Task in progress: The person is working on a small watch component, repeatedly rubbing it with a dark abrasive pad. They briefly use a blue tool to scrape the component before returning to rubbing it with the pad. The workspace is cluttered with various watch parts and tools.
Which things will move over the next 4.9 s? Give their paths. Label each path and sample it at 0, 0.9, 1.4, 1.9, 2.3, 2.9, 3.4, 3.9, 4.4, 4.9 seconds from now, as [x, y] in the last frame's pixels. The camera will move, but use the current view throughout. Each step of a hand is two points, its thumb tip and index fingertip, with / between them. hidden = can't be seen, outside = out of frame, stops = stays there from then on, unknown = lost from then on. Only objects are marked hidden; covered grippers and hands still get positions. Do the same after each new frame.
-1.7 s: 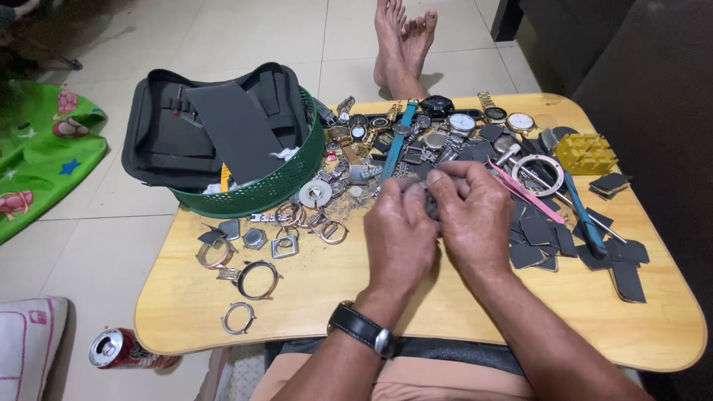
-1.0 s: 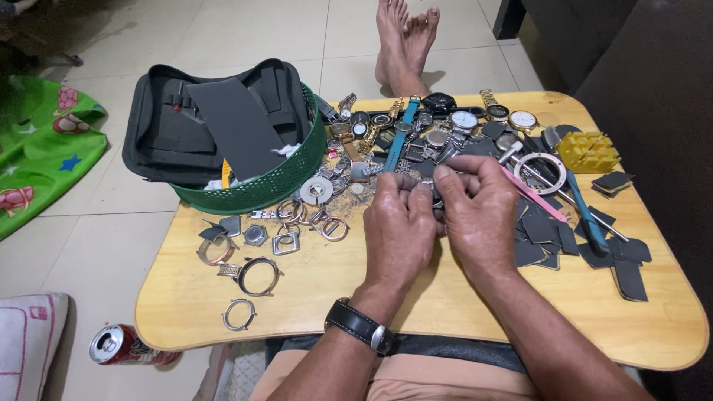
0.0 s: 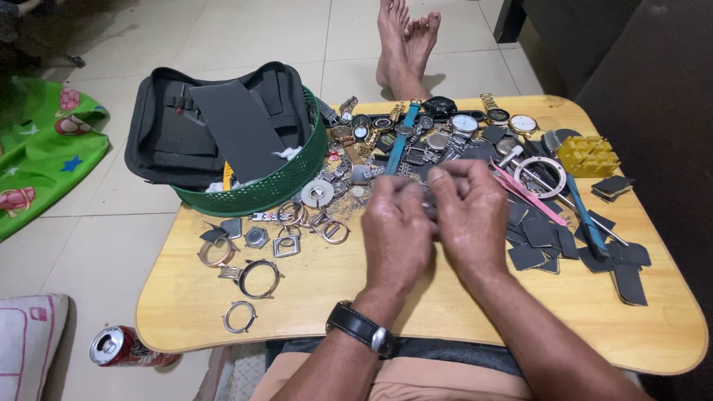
left hand: [414, 186]/[422, 183] [406, 183]/[410, 183] [401, 184]/[411, 185] [417, 184]/[425, 190] [404, 180]/[413, 183] [402, 181]/[408, 177] [412, 185]/[420, 187] [410, 184]/[418, 188] [399, 181]/[412, 184] [420, 186]/[422, 182]
right hand: [434, 171]/[437, 164] [427, 180]/[432, 171] [420, 178]/[427, 171] [431, 174]/[431, 165] [423, 181]/[424, 171] [424, 186]/[428, 174] [434, 173]/[438, 165] [432, 176]/[437, 166] [425, 182]/[431, 173] [439, 169]/[443, 162]

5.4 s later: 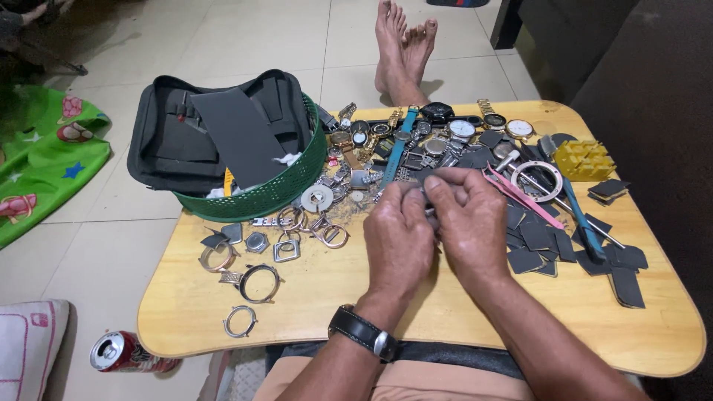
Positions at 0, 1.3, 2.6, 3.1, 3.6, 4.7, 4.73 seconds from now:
silver metal watch case: [429, 208] [414, 193] [426, 204] [429, 211] [418, 204] stops
left hand: [410, 190]/[424, 190] [393, 188]/[402, 181] [404, 187]/[409, 184] [409, 189]/[418, 190] [395, 184]/[408, 188] [405, 194]/[414, 184] [403, 194]/[412, 183]
right hand: [432, 181]/[437, 173] [419, 189]/[425, 179] [426, 184]/[432, 172] [430, 186]/[435, 173] [419, 193]/[425, 181] [428, 185]/[433, 173] [426, 188]/[431, 176]

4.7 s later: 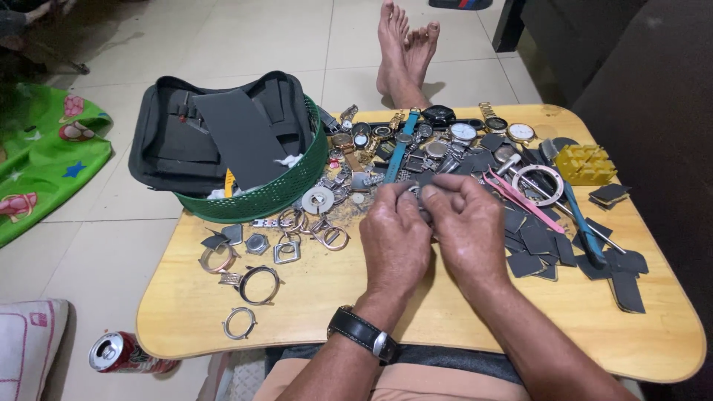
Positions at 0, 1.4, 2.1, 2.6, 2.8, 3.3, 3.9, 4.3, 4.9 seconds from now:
small dark abrasive pad: [423, 196] [436, 188] [431, 194] [435, 194] [428, 196] stops
left hand: [402, 196]/[412, 185] [415, 199]/[423, 194] [412, 197]/[422, 193] [413, 201]/[422, 190] [412, 200]/[422, 192] [407, 194]/[412, 186] [411, 198]/[424, 193] [401, 193]/[413, 188] [409, 192]/[422, 189]
right hand: [425, 190]/[431, 177] [439, 174]/[445, 166] [433, 183]/[439, 171] [442, 183]/[448, 173] [431, 189]/[440, 176] [422, 191]/[425, 179] [428, 187]/[425, 184] stops

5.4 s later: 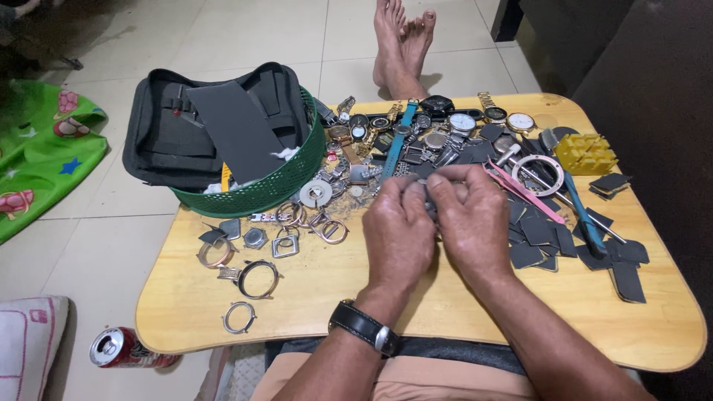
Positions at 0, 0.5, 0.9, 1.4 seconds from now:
left hand: [415, 186]/[425, 182] [420, 188]/[430, 185] [427, 192]/[433, 187] [404, 186]/[408, 179]
right hand: [432, 179]/[432, 171] [434, 180]/[433, 174] [445, 172]/[445, 166] [433, 180]/[432, 179]

